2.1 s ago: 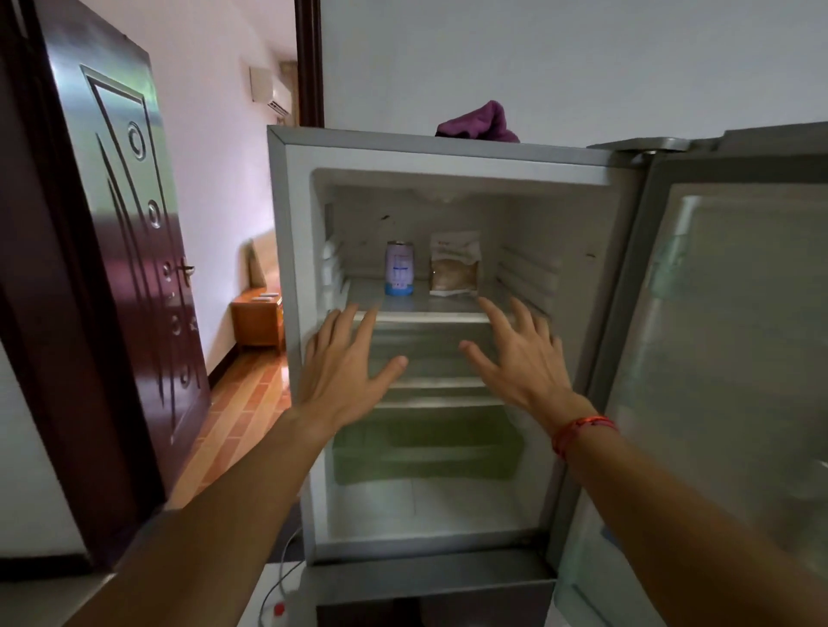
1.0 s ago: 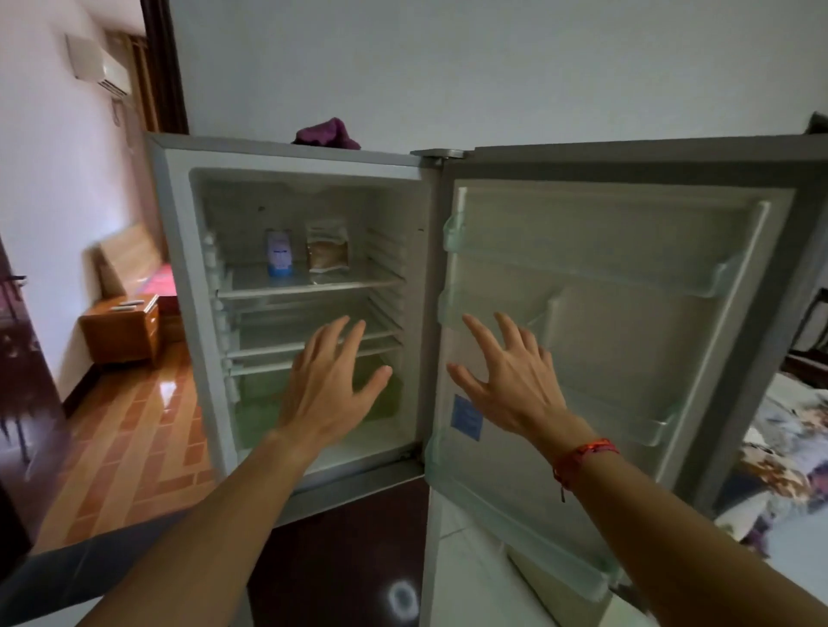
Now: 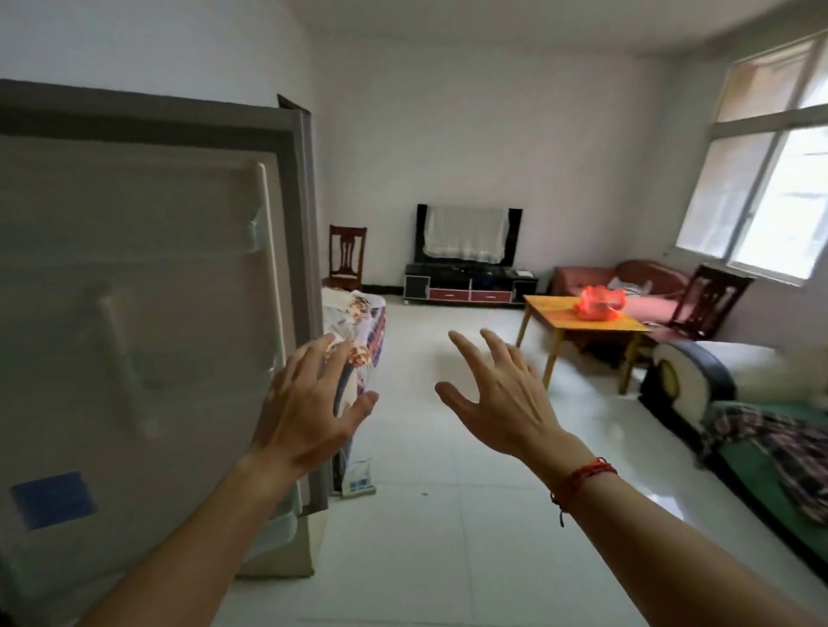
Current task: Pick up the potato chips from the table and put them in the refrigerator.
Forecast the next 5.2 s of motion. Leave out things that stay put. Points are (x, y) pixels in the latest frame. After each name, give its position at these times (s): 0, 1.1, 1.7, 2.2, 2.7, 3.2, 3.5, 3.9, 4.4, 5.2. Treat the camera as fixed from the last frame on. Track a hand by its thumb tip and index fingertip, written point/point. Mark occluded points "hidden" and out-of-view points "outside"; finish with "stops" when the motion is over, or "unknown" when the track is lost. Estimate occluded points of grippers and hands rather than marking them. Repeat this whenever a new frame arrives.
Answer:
left hand: (373, 389)/(347, 341) (718, 421)/(682, 371) (675, 362)/(651, 334) (659, 320)/(641, 302) (667, 296)/(652, 283) (649, 288)/(636, 279) (636, 277)/(627, 272) (632, 271)/(624, 266) (632, 263)/(624, 260) (611, 268)/(604, 268)
right hand: (441, 381)/(455, 326) (797, 433)/(822, 389) (724, 370)/(740, 346) (695, 323)/(709, 305) (694, 302)/(702, 290) (674, 289)/(680, 281) (659, 279)/(664, 271) (651, 273)/(656, 267) (647, 266)/(651, 260) (623, 271)/(627, 267)

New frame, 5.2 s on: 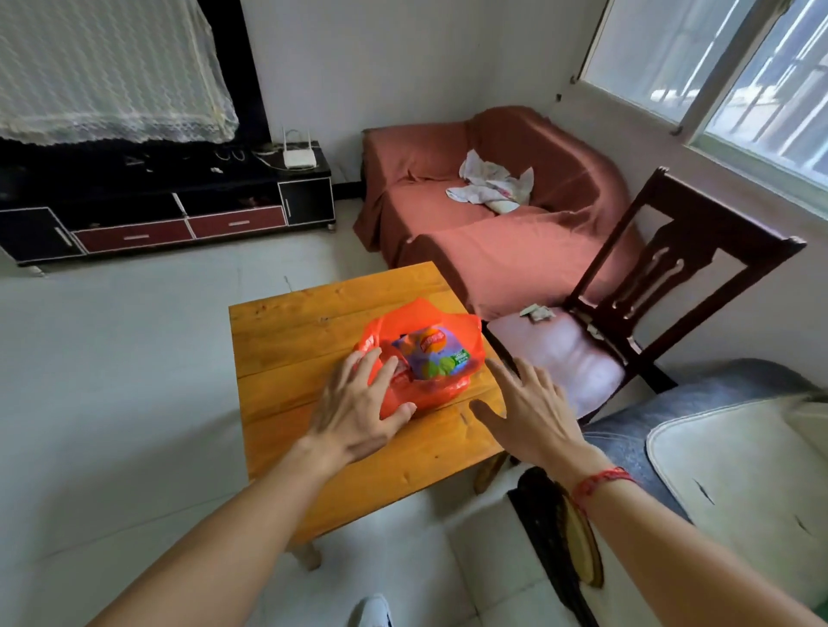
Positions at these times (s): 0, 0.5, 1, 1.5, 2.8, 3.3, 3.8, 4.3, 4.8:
blue Lay's potato chip bag: (433, 352) (433, 352) (433, 352) (433, 349) (417, 332) (411, 181) (361, 64) (305, 61) (98, 118)
left hand: (413, 402)/(393, 353) (415, 362)/(397, 338) (426, 343)/(403, 332) (433, 342)/(409, 350) (414, 322)/(399, 319) (400, 185)/(381, 164) (341, 79)/(320, 42) (284, 79)/(258, 40) (84, 143)/(7, 94)
right hand: (472, 398)/(488, 349) (449, 351)/(462, 322) (432, 338)/(443, 317) (439, 339)/(452, 337) (430, 320)/(432, 329) (429, 185)/(432, 175) (394, 77)/(392, 56) (339, 71)/(336, 46) (159, 132)/(128, 81)

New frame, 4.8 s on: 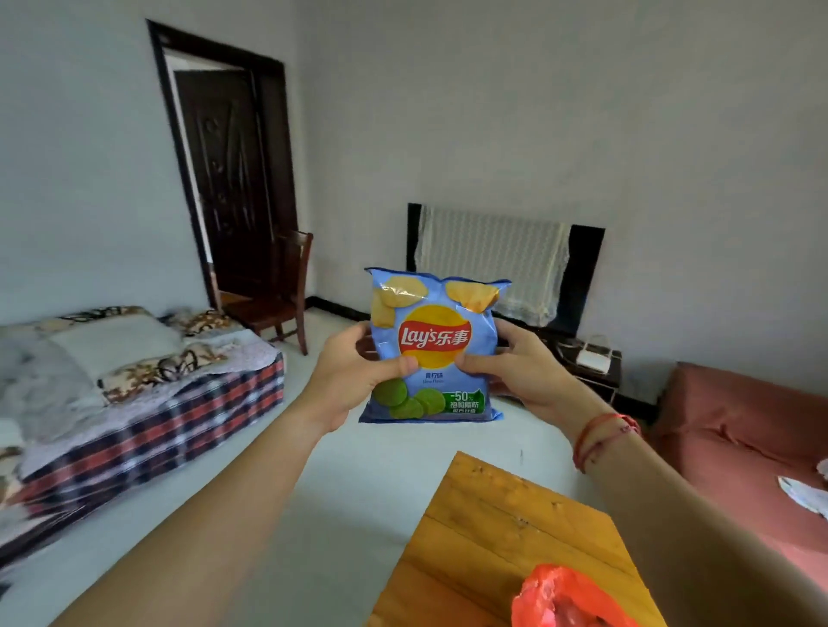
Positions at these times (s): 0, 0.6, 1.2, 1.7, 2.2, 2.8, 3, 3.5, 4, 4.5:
blue Lay's potato chip bag: (432, 348) outside hidden hidden hidden hidden hidden hidden hidden hidden
left hand: (417, 361)/(406, 331) outside unknown
right hand: (454, 363)/(458, 333) outside unknown

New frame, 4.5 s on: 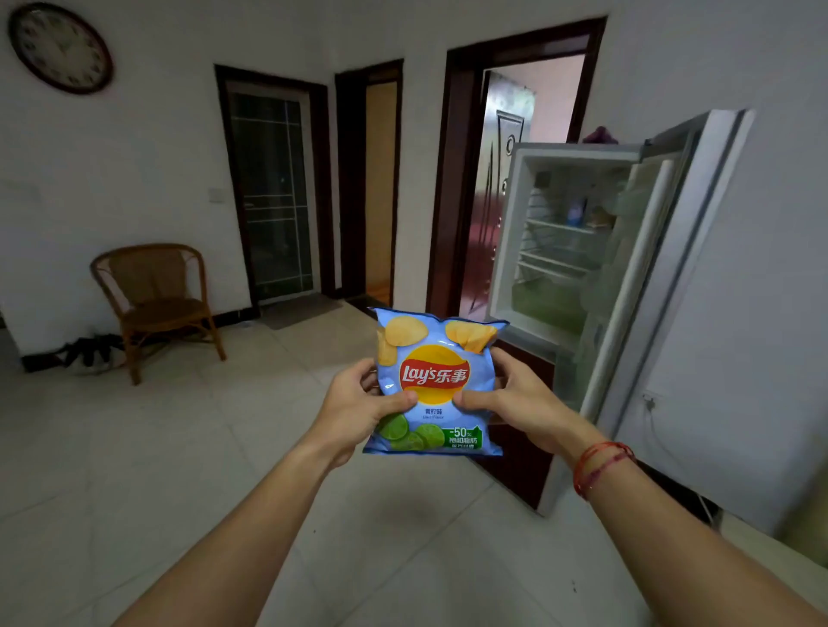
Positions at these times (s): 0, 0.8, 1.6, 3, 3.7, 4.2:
blue Lay's potato chip bag: (433, 384) (418, 283) (447, 250) (577, 272) (594, 269) (634, 272)
left hand: (417, 398)/(405, 367) (408, 287)/(404, 277) (436, 249)/(437, 241) (545, 248)/(564, 246) (562, 241)/(577, 238) (600, 242)/(610, 236)
right hand: (453, 401)/(456, 359) (427, 287)/(430, 269) (448, 250)/(456, 238) (547, 251)/(575, 244) (559, 240)/(593, 236) (602, 245)/(630, 241)

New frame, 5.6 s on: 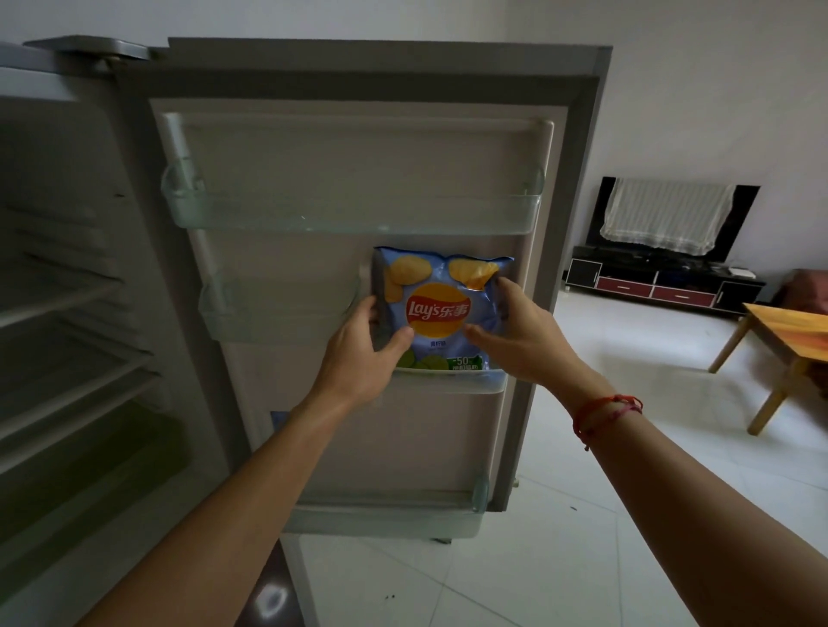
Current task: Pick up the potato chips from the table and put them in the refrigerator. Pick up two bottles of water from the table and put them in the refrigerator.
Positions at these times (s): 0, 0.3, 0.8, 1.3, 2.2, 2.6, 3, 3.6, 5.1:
left hand: (410, 326)/(395, 297) (408, 370)/(369, 312) (405, 409)/(368, 345) (489, 443)/(461, 370) outside outside outside outside outside
right hand: (463, 328)/(481, 290) (462, 366)/(488, 300) (472, 398)/(496, 321) (571, 447)/(603, 364) unknown

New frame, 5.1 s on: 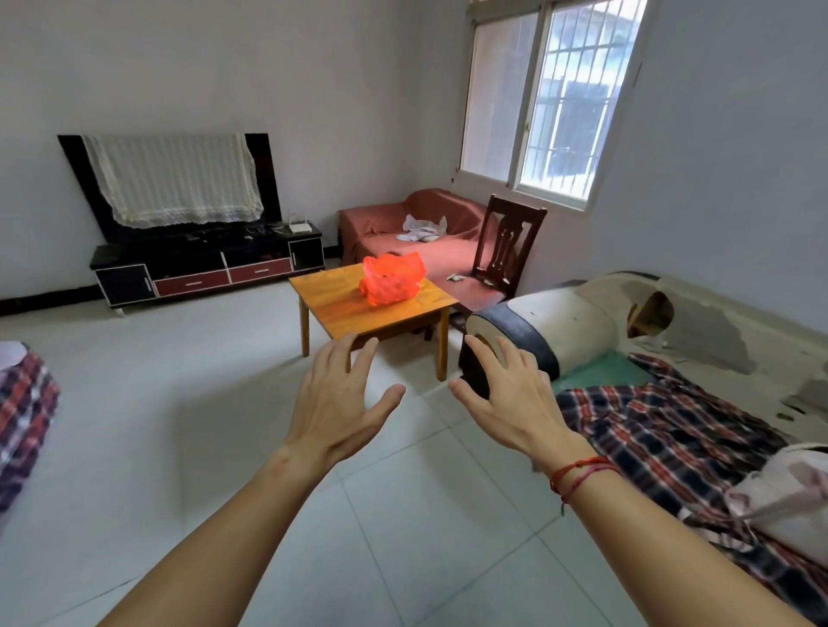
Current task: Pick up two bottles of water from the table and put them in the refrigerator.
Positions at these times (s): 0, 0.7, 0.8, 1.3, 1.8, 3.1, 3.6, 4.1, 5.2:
left hand: (396, 383)/(371, 340) (419, 266)/(401, 252) (421, 257)/(403, 245) (412, 244)/(396, 236) (402, 234)/(390, 230) (394, 255)/(385, 256) (393, 273)/(390, 277) stops
right hand: (455, 376)/(470, 333) (451, 268)/(458, 248) (450, 260)/(456, 241) (435, 243)/(440, 229) (416, 234)/(421, 225) (397, 252)/(399, 250) (397, 272)/(398, 273) (396, 282)/(397, 284) (401, 273)/(401, 276)

